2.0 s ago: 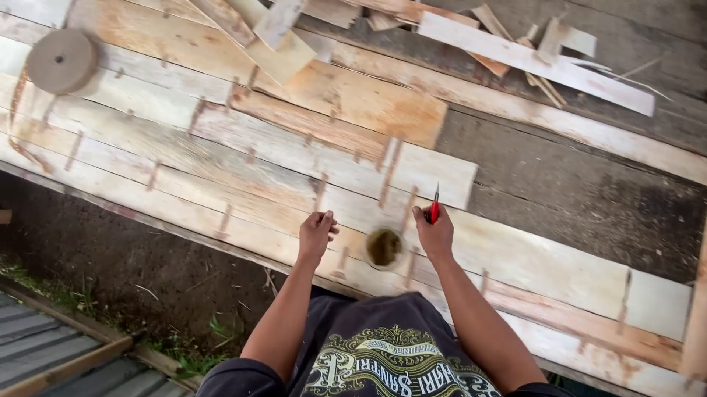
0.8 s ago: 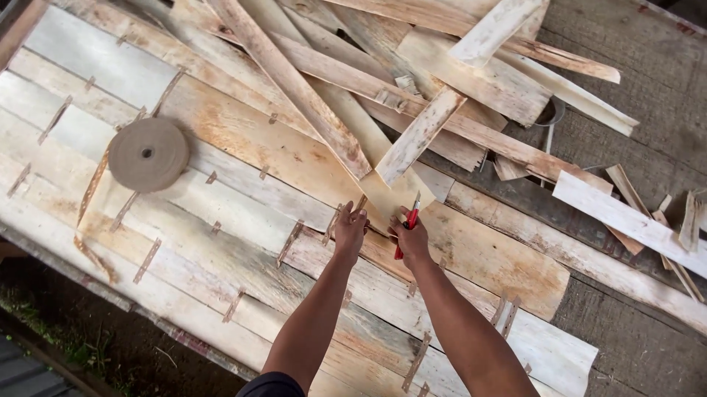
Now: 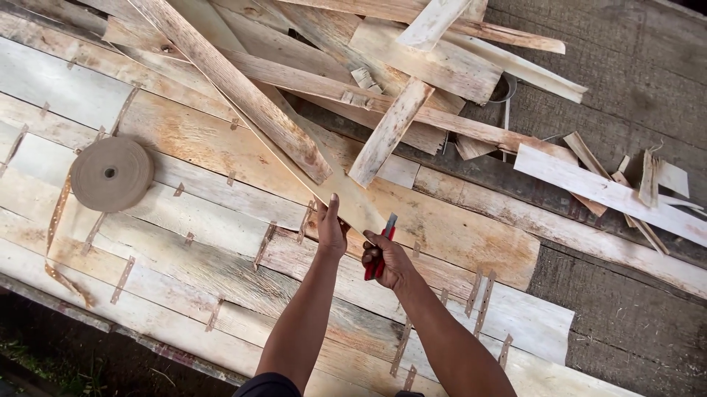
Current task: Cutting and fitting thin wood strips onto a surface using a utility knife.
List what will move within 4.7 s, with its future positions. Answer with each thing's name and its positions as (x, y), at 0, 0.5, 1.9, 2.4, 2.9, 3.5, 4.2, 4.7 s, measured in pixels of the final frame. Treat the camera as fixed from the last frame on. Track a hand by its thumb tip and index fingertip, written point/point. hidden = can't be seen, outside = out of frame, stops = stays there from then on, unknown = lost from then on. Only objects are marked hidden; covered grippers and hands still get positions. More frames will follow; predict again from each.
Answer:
red utility knife: (381, 245) (401, 255) (455, 267) (479, 164) (456, 130) (488, 192) (572, 379) outside
wide veneer strip with grey and orange stains: (342, 42) (342, 42) (342, 42) (342, 42) (346, 46) (387, 95) (459, 189) (513, 271)
wide yellowish veneer strip: (293, 138) (294, 135) (315, 160) (316, 146) stops
long pinkish-brown veneer strip: (237, 88) (244, 94) (262, 80) (282, 51) stops
short pale veneer offcut: (390, 132) (401, 139) (411, 128) (421, 104) (421, 104) (419, 99) (471, 285) (471, 285)
left hand: (333, 194)/(315, 187) (343, 204)/(313, 181) (344, 203)/(345, 203) (417, 173)/(414, 166) (418, 158)/(408, 149) (418, 149)/(408, 147) (487, 264)/(478, 251) (518, 332)/(508, 327)
right hand: (366, 237)/(364, 234) (386, 249)/(379, 240) (430, 268)/(432, 258) (457, 163)/(461, 159) (441, 124)/(441, 130) (471, 191)/(469, 197) (577, 365)/(567, 362) outside

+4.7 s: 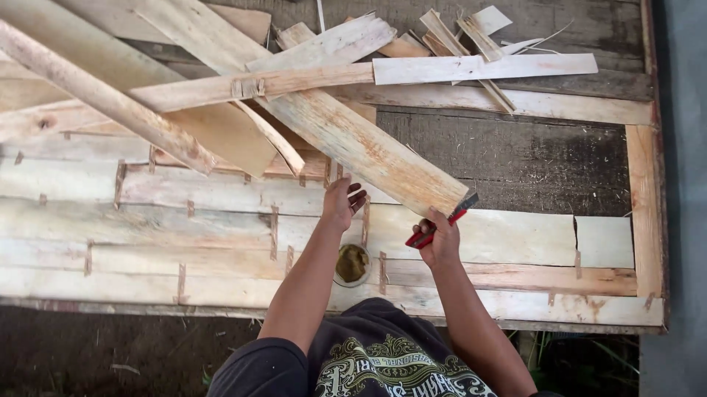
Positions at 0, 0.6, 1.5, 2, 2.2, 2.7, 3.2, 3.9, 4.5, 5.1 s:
red utility knife: (444, 223) (430, 240) (430, 205) (459, 210) (460, 229) (489, 255) (483, 272) (513, 107) (483, 79) (371, 96)
wide veneer strip with grey and orange stains: (304, 110) (352, 131) (385, 153) (409, 170) (418, 189) (402, 234) (393, 233) (387, 260) stops
long pinkish-brown veneer strip: (99, 94) (99, 94) (99, 94) (174, 81) (193, 90) stops
long narrow veneer strip with knot and tape patch: (249, 87) (249, 87) (325, 131) (321, 78) (325, 82) (325, 82) (325, 82) (320, 84) (308, 33) (308, 33)
long white veneer strip: (484, 68) (484, 68) (547, 34) outside (560, 17) (560, 17) (560, 17) (529, 63) (491, 25) (491, 25)
short wide whitish veneer piece: (326, 49) (326, 49) (326, 49) (382, 78) (391, 74) (366, 81) (366, 81) (366, 81) (366, 81) (359, 63)
left hand: (348, 174)/(348, 178) (445, 207)/(442, 199) (328, 130)/(321, 138) (352, 95)/(318, 82) (400, 138)/(373, 97) (386, 181)/(377, 149) (393, 205)/(385, 183) (358, 89)/(352, 100) (347, 58)/(352, 65) (308, 94)/(288, 99)
right hand: (427, 209)/(434, 207) (431, 218)/(435, 212) (431, 184)/(437, 189) (465, 190)/(469, 197) (466, 209)/(470, 215) (493, 237)/(496, 241) (479, 254)/(481, 263) (510, 92)/(505, 102) (473, 67)/(474, 68) (354, 91)/(363, 98)

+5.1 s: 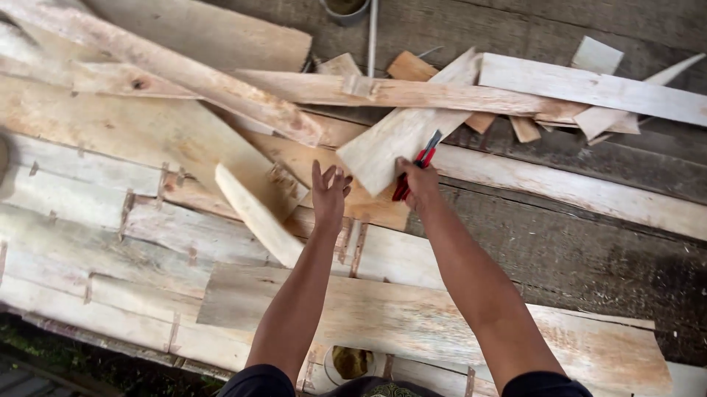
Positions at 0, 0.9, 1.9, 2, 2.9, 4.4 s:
red utility knife: (418, 165) (299, 178) (293, 113) (274, 120) (282, 82) outside
wide veneer strip with grey and orange stains: (431, 329) (431, 329) (431, 329) (431, 329) (431, 329) (402, 278)
wide yellowish veneer strip: (160, 132) (152, 127) (82, 4) (82, 4) (82, 4) hidden
short pale veneer offcut: (260, 217) (256, 213) (314, 73) (314, 73) (314, 73) hidden
short wide whitish veneer piece: (411, 124) (381, 69) (381, 69) (381, 69) (381, 69) hidden
long cream veneer strip with brown speckles: (55, 61) (55, 61) (55, 61) (60, 61) (96, 21) hidden
left hand: (338, 169)/(315, 164) (252, 190)/(240, 196) (244, 110)/(244, 107) (211, 124)/(197, 124) (242, 86)/(229, 81) (448, 393)/(448, 343)
right hand: (397, 158)/(407, 162) (280, 198)/(303, 184) (283, 124)/(295, 112) (255, 133)/(270, 129) (264, 83)/(274, 85) (533, 381)/(535, 391)

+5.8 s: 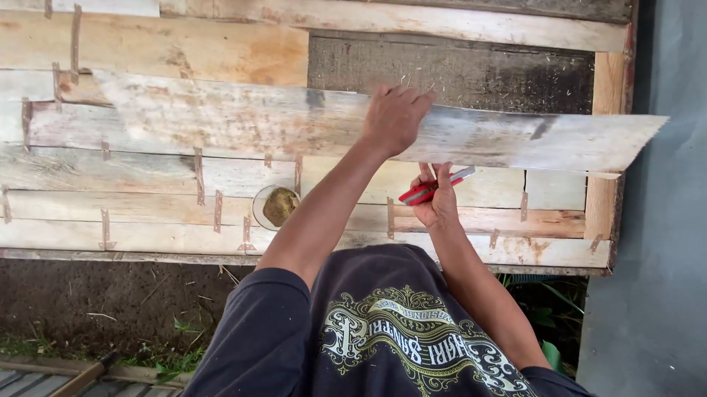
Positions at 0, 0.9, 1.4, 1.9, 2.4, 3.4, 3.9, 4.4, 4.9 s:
red utility knife: (434, 186) (470, 191) (506, 154) (519, 110) (493, 100) (464, 151) (481, 156) (499, 165) (521, 161)
wide veneer strip with grey and orange stains: (376, 124) (515, 133) (561, 81) (539, 66) (394, 1) (326, 75) (348, 66) (369, 70) (418, 56)
left hand: (422, 107)/(430, 101) (363, 170)/(354, 144) (363, 163)/(347, 133) (389, 115)/(368, 92) (360, 70)/(346, 55) (395, 146)/(393, 150) (358, 148)/(352, 93) (347, 149)/(353, 91) (384, 141)/(392, 90)
right hand: (449, 163)/(433, 161) (479, 167)/(474, 171) (521, 125)/(510, 135) (528, 84)/(511, 92) (467, 95)/(477, 86) (448, 153)/(460, 148) (465, 153)/(480, 147) (486, 154)/(505, 151) (512, 148)/(527, 148)

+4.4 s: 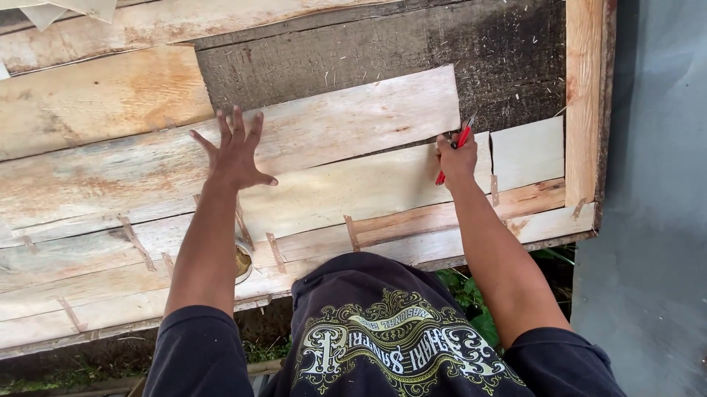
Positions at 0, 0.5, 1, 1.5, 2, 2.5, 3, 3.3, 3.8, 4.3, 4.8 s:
red utility knife: (457, 147) (479, 142) (477, 150) (475, 146) (475, 147) (476, 143) (347, 156) (341, 152) (335, 155) (334, 160) (337, 164)
wide veneer strip with grey and orange stains: (226, 154) (263, 136) (325, 138) (337, 126) (338, 127) (331, 126) (319, 128) (314, 129) (309, 130) (306, 133) (313, 142)
left hand: (273, 184)/(260, 114) (311, 167)/(304, 103) (381, 162)/(375, 102) (383, 158)/(378, 98) (382, 160)/(383, 98) (265, 193)/(243, 125) (257, 188)/(242, 121) (250, 188)/(241, 122) (247, 186)/(241, 121) (248, 192)/(244, 131) (249, 195)/(247, 134)
right hand: (440, 137)/(463, 126) (466, 129)/(485, 124) (459, 143)/(473, 143) (456, 144)/(478, 135) (458, 143)/(479, 136) (452, 139)/(480, 130) (342, 164)/(345, 131) (335, 163)/(338, 139) (332, 166)/(335, 139) (329, 170)/(333, 144) (331, 171)/(337, 150)

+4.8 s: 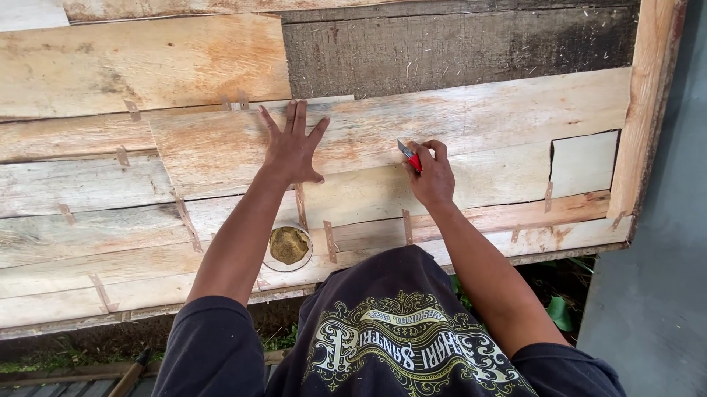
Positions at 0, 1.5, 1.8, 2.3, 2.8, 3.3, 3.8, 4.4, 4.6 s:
red utility knife: (411, 159) (413, 154) (372, 133) (362, 124) (361, 132) (362, 129) (366, 164) (370, 193) (378, 180)
wide veneer strip with grey and orange stains: (392, 135) (393, 127) (399, 125) (399, 125) (400, 122) (407, 123) (402, 124) stops
right hand: (403, 165)/(412, 145) (398, 161)/(414, 140) (365, 136)/(371, 138) (356, 124)/(362, 126) (354, 124)/(357, 127) (355, 126)/(359, 129) (359, 158)/(363, 160) (366, 191)/(365, 194) (376, 184)/(378, 189)

